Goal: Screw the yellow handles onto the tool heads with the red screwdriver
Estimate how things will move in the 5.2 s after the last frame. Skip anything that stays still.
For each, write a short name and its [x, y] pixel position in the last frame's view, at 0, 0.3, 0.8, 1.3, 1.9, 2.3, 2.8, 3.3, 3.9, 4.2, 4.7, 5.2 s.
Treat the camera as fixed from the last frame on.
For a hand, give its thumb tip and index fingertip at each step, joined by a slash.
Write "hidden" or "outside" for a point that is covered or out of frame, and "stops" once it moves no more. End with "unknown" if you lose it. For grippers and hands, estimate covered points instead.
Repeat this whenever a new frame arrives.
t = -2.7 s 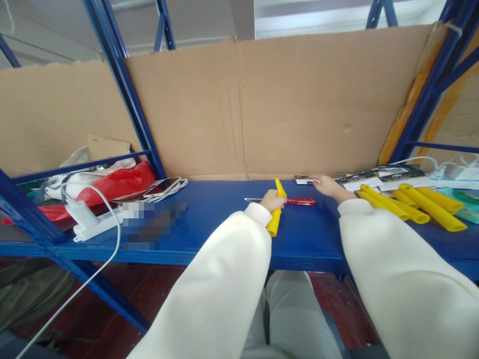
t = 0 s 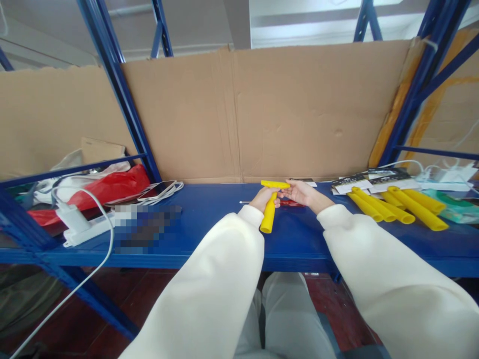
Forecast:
yellow scraper handle: [270, 207] [270, 207] [269, 207] [263, 208] [260, 210] [261, 210] [259, 209] [259, 210] [258, 210] [259, 211] [257, 208] [254, 207]
red screwdriver: [287, 203] [287, 203] [286, 204] [285, 203] [287, 203] [287, 203] [287, 203] [287, 203] [287, 203] [287, 203] [286, 203] [293, 194]
left hand: [281, 190]/[283, 188] [277, 190]/[276, 187] [269, 191]/[269, 188] [264, 191]/[266, 188] [262, 191]/[263, 187] [264, 193]/[264, 189] [263, 194]/[263, 189] [263, 195]/[262, 190] [266, 197]/[262, 192] [265, 197]/[262, 191] [262, 196]/[256, 189] [257, 195]/[251, 189]
right hand: [285, 183]/[280, 181] [285, 183]/[285, 184] [292, 214]/[294, 210] [306, 214]/[300, 215] [315, 196]/[310, 200] [304, 191]/[296, 192] [308, 191]/[302, 192] [314, 189]/[306, 187] [316, 194]/[310, 190] [316, 195]/[309, 191] [287, 205]/[287, 204] [298, 195]/[296, 195]

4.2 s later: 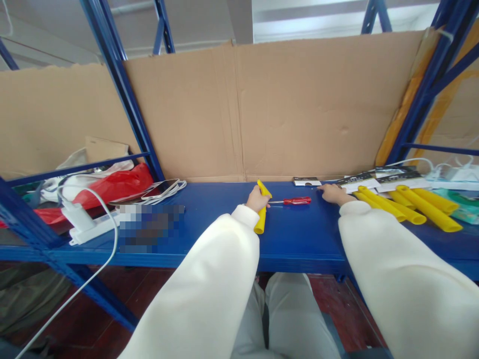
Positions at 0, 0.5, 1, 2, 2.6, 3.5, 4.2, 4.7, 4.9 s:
red screwdriver: [290, 201] [290, 202] [297, 193] [300, 185] [300, 185] [303, 187] stops
left hand: [269, 196]/[265, 190] [266, 195]/[260, 188] [260, 194]/[254, 188] [262, 195]/[257, 187] stops
right hand: [320, 193]/[313, 190] [291, 203]/[290, 203] [302, 194]/[300, 194] [304, 186]/[303, 187] [304, 186]/[303, 186] [309, 191]/[307, 190] stops

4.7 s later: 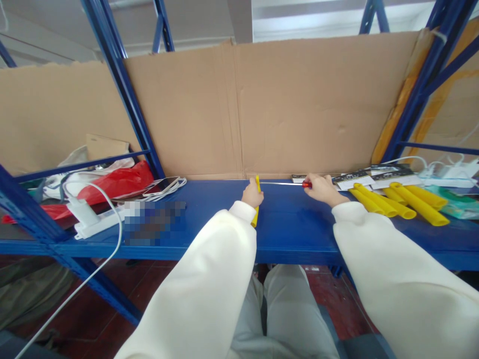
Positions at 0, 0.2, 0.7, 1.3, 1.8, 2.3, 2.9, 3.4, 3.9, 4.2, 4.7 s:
red screwdriver: [301, 184] [301, 186] [301, 186] [301, 186] [301, 186] [302, 186] [302, 187] [302, 188] [303, 187] [305, 187] [304, 195]
right hand: [305, 186]/[303, 184] [306, 187]/[305, 187] [305, 189]/[304, 187] [305, 189]/[304, 187] [305, 189]/[304, 187] [306, 189]/[304, 186] [307, 189]/[306, 186] [307, 189]/[307, 188] [308, 189]/[307, 189] [310, 190]/[308, 189] [310, 198]/[308, 195]

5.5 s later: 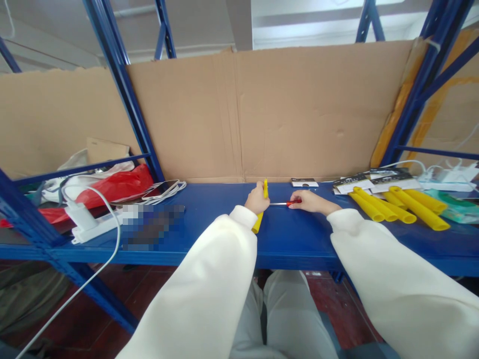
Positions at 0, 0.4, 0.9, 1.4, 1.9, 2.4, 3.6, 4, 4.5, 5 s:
yellow scraper handle: [261, 208] [263, 208] [263, 208] [264, 209] [262, 209] [262, 210] [260, 194] [260, 188] [263, 189] [264, 192]
right hand: [286, 206]/[291, 205] [278, 195]/[278, 194] [270, 189]/[268, 191] [271, 189]/[269, 191] [289, 181]/[285, 183] [318, 192]/[315, 193] [328, 180]/[325, 178] [311, 193]/[307, 195] unknown

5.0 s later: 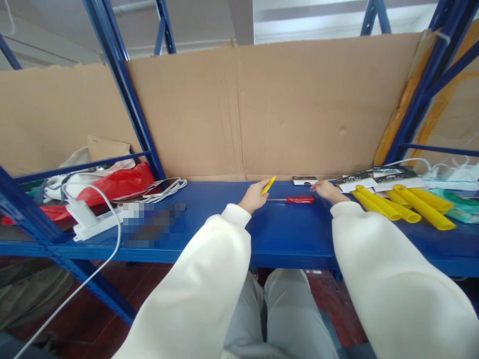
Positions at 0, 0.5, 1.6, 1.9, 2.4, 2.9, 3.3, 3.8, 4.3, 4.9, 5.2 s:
yellow scraper handle: [265, 190] [261, 190] [265, 201] [262, 198] [266, 194] [267, 194] stops
small yellow clamp plate: hidden hidden [280, 185] [273, 185] [271, 188] [273, 190] [278, 190] [282, 193] [296, 181] [300, 192] [304, 191]
thin metal scraper blade: hidden hidden [281, 179] [309, 182] [323, 192] stops
left hand: [266, 194]/[273, 180] [264, 192]/[269, 179] [277, 197]/[280, 185] [272, 196]/[275, 185] [265, 199]/[273, 189] [265, 199]/[274, 189] [265, 198]/[276, 193] stops

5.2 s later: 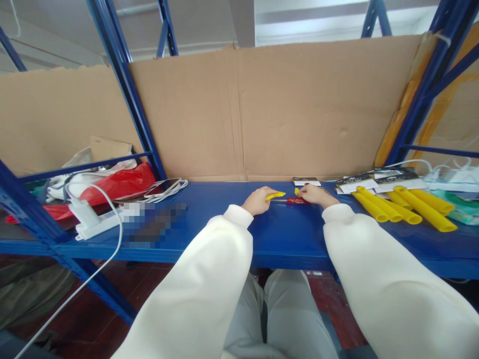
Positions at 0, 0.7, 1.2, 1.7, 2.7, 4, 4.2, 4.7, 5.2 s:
yellow scraper handle: [270, 196] [270, 193] [276, 182] [269, 180] [277, 185] [284, 184] [284, 184] [284, 184] hidden
yellow scraper with black-and-white card sleeve: [381, 203] [381, 203] [381, 203] [381, 203] [381, 203] [371, 196] [364, 191] [342, 172] [280, 180]
left hand: [268, 199]/[279, 194] [268, 198]/[274, 179] [270, 194]/[273, 182] [268, 190]/[266, 181] [287, 195]/[282, 186] [291, 197]/[294, 192] [296, 196]/[299, 194] [295, 188]/[295, 184] [275, 178]/[273, 170]
right hand: [300, 194]/[298, 199] [275, 188]/[278, 196] [300, 173]/[295, 182] [305, 187]/[298, 194] [315, 180]/[307, 188] [358, 189]/[358, 190] unknown

